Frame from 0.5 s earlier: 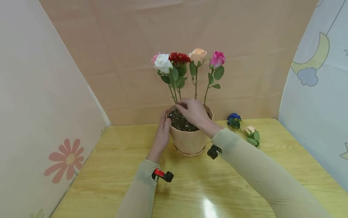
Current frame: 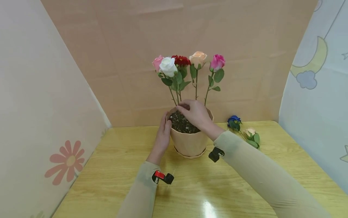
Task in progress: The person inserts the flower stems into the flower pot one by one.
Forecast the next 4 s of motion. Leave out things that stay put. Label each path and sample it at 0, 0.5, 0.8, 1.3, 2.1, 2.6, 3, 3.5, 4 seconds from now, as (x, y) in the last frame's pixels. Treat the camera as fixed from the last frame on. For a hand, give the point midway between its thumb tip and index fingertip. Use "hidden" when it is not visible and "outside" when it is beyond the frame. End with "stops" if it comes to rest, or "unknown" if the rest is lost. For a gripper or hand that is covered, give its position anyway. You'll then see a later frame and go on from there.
peach rose: (254, 143) (254, 143) (254, 143) (254, 143) (254, 143) (254, 143) (254, 143) (254, 143) (256, 156)
right hand: (179, 106) (183, 105) (192, 104) (211, 103) (244, 114) (254, 126) (255, 136) (255, 144) (254, 146)

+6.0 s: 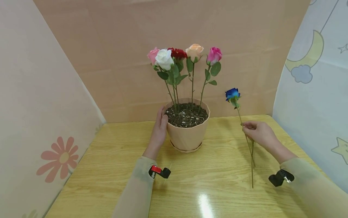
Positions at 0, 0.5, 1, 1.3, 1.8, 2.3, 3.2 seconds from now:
blue rose: (240, 117) (240, 110) (240, 102) (239, 98) (235, 90) (232, 78) (214, 51)
right hand: (247, 127) (244, 119) (241, 112) (239, 109) (236, 101) (231, 91) (209, 71)

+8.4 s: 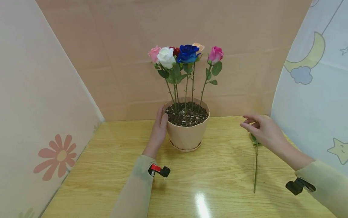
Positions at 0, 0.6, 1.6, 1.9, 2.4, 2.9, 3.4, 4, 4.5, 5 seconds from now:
peach rose: (257, 150) (257, 150) (257, 150) (257, 150) (256, 149) (255, 145) (251, 124) (244, 102) (237, 85) (231, 65)
right hand: (246, 121) (258, 138) (261, 149) (261, 150) (261, 149) (260, 145) (254, 129) (246, 110) (238, 95) (229, 78)

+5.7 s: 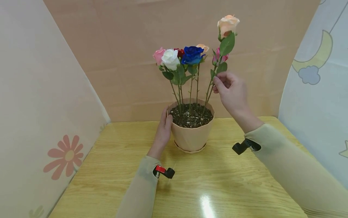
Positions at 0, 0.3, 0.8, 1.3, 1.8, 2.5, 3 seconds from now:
peach rose: (219, 64) (213, 71) (208, 75) (207, 76) (205, 76) (207, 75) (206, 80)
right hand: (217, 78) (212, 82) (208, 86) (207, 86) (205, 86) (207, 85) (205, 91)

